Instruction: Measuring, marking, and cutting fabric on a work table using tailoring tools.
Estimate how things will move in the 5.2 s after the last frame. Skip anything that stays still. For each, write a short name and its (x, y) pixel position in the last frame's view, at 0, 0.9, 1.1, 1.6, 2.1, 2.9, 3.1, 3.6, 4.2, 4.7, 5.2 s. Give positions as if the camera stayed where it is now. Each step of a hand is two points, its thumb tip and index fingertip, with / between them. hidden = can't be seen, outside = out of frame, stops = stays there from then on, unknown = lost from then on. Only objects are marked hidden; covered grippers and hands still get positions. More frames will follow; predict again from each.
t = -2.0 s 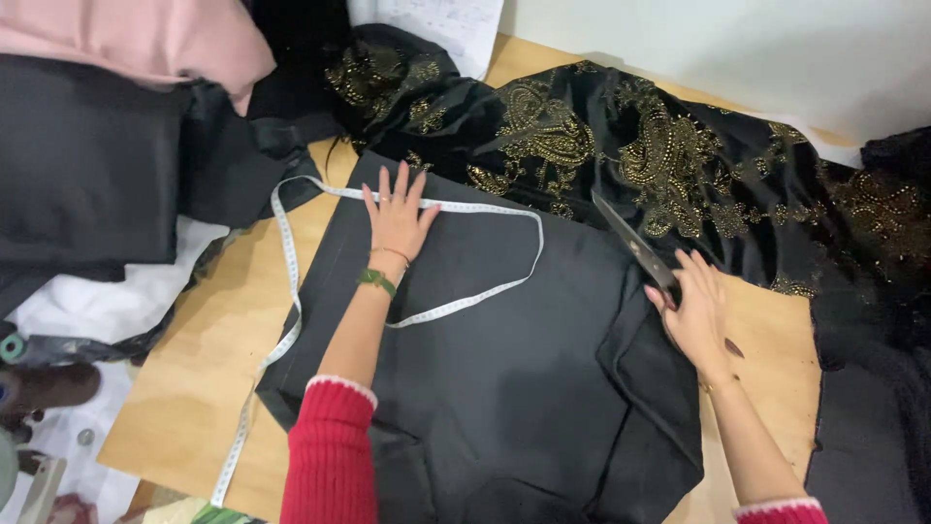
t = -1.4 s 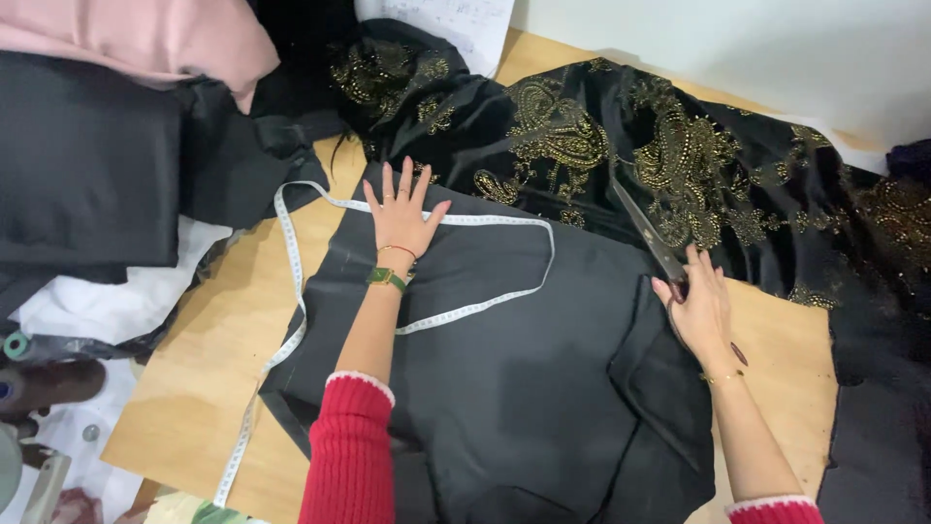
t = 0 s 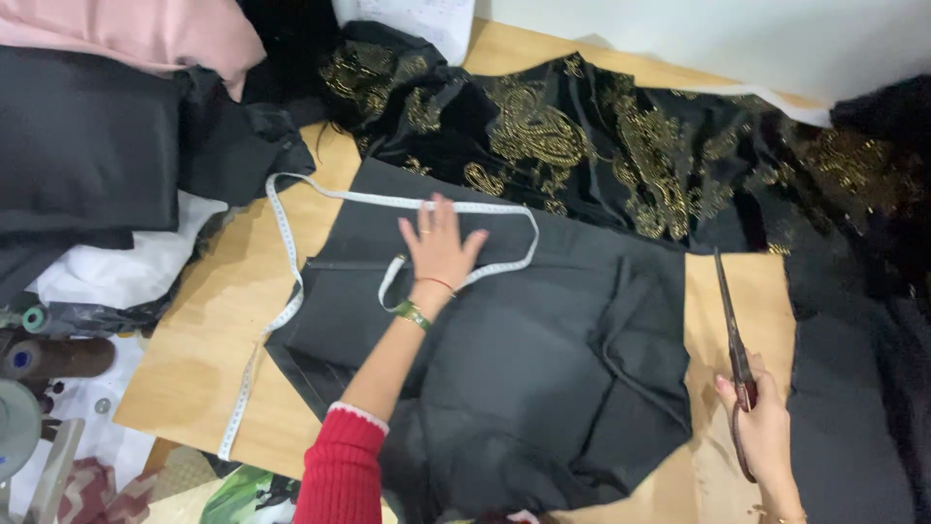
large tailor's scissors: (736, 354) (779, 299) (779, 279) (806, 296) (770, 274) (766, 263) (763, 266) (735, 260) (721, 258) (681, 245) (664, 236)
plain black garment panel: (495, 342) (482, 319) stops
left hand: (484, 233)/(449, 202) (701, 310)/(673, 256) (683, 299)/(674, 258) (666, 294)/(677, 260) (667, 294)/(681, 260) (669, 296)/(683, 261) (668, 295)/(682, 261) (671, 295)/(686, 262) (672, 294)/(687, 262) stops
right hand: (719, 382)/(737, 380) (786, 311)/(786, 331) (787, 287)/(780, 313) (849, 306)/(817, 344) (801, 278)/(800, 307) (783, 276)/(735, 260) (778, 281)/(735, 265) (758, 275)/(717, 261) (739, 270)/(703, 270) (699, 255)/(670, 250) (680, 245)/(655, 243)

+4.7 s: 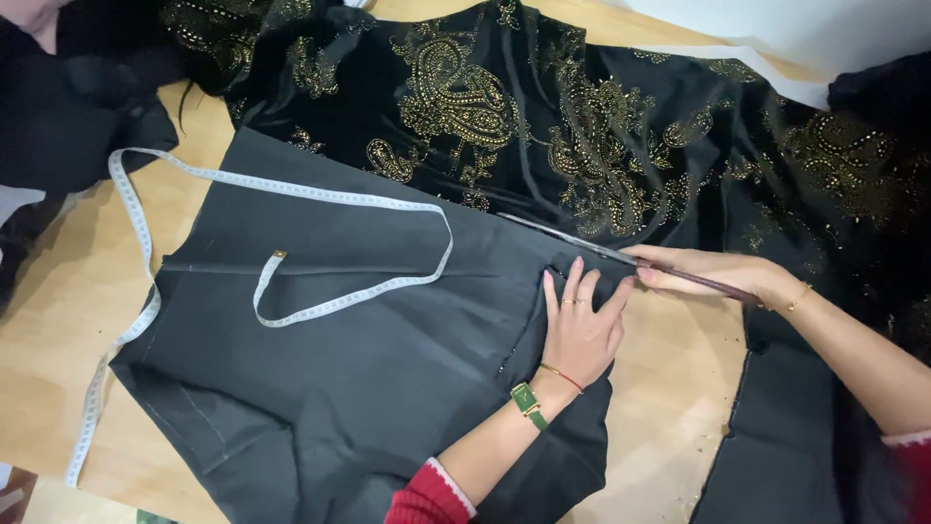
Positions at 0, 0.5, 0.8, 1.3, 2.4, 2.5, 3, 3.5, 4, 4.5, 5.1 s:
large tailor's scissors: (623, 258) (601, 246) (569, 235) (546, 228) (510, 222) (505, 220) (461, 202) (413, 188) (407, 187) (395, 184) (360, 174)
left hand: (612, 313)/(629, 280) (613, 314)/(630, 282) (620, 310)/(636, 281) (620, 309)/(634, 280) (338, 198)/(317, 171) (327, 185)/(306, 157) (322, 170)/(277, 138) (327, 176)/(262, 137) (317, 169)/(265, 138) stops
right hand: (638, 276)/(612, 259) (615, 263)/(594, 250) (576, 243)/(568, 249) (554, 239)/(547, 245) (514, 230)/(508, 229) (510, 226)/(503, 228) (461, 208)/(463, 211) (408, 192)/(421, 205) (410, 190)/(404, 195) (394, 188)/(400, 192) (350, 178)/(372, 192)

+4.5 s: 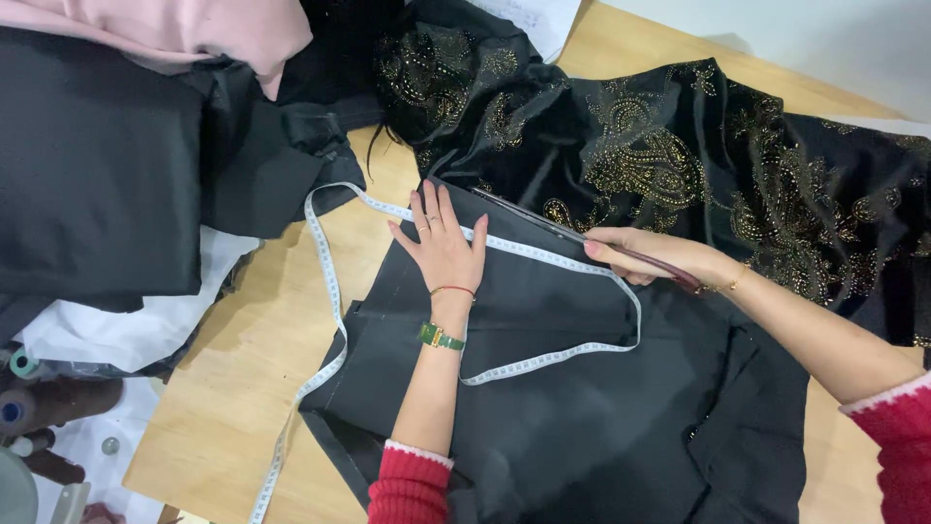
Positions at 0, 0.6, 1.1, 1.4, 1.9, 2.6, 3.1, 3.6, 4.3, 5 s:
large tailor's scissors: (579, 237) (551, 228) (532, 221) (530, 222) (523, 218) (529, 209) (525, 212) (626, 262) (638, 333) outside
plain black garment panel: (563, 386) (563, 386) (563, 386) (563, 386) (563, 386) (563, 386) (563, 386) (563, 386) (536, 416) (452, 389)
white measuring tape: (473, 236) (473, 236) (473, 236) (473, 236) (473, 236) (473, 236) (473, 236) (473, 236) (473, 236) (433, 238)
left hand: (484, 216)/(442, 189) (487, 217)/(442, 189) (491, 221)/(439, 191) (493, 221)/(439, 191) (495, 222)/(440, 191) (496, 218)/(442, 188) (498, 219)/(444, 186) (521, 325)/(476, 281) outside/(468, 498) (332, 377)/(331, 355)
right hand: (589, 245)/(573, 243) (554, 235)/(551, 244) (531, 227)/(539, 247) (526, 230)/(534, 244) (520, 225)/(531, 243) (531, 214)/(537, 224) (518, 219)/(536, 231) (629, 309)/(648, 282) (647, 374)/(667, 360) outside

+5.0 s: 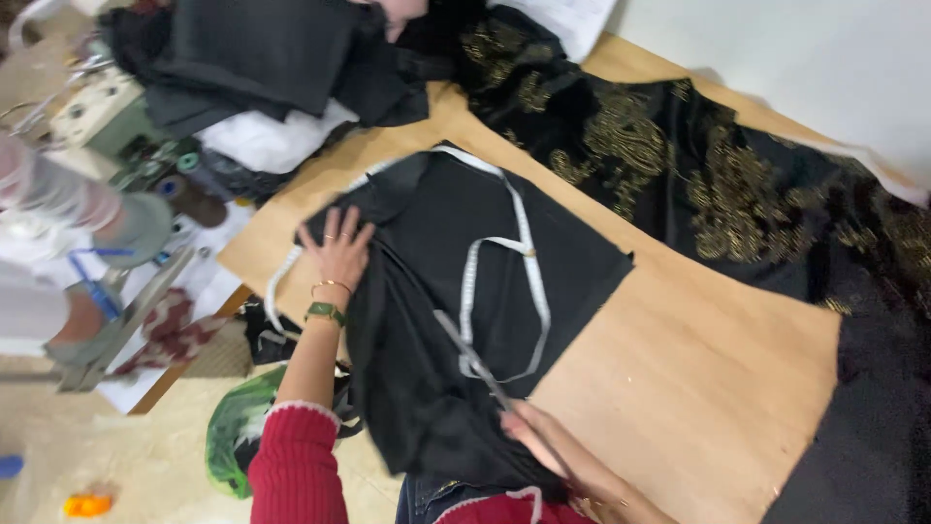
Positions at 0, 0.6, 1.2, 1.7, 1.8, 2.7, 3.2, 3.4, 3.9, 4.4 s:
large tailor's scissors: (499, 394) (623, 389) (669, 388) (683, 378) (691, 381) (689, 343) (688, 344) (689, 343) (693, 338) (689, 333)
plain black garment panel: (451, 298) (442, 266) (443, 259) stops
white measuring tape: (465, 157) (499, 150) stops
left hand: (367, 246)/(372, 226) (375, 190)/(389, 176) (616, 326)/(610, 275) (615, 312)/(621, 299) (616, 303)/(620, 297) (629, 297)/(633, 293) (629, 298)/(633, 293) (630, 297)/(632, 293) (628, 298)/(628, 294) (627, 293)/(624, 298)
right hand: (503, 416)/(502, 420) (621, 412)/(612, 418) (668, 403)/(650, 414) (693, 386)/(659, 407) (701, 390)/(666, 411) (706, 349)/(679, 375) (694, 351)/(681, 372) (695, 350)/(687, 375) (700, 342)/(699, 378) (692, 335)/(695, 365)

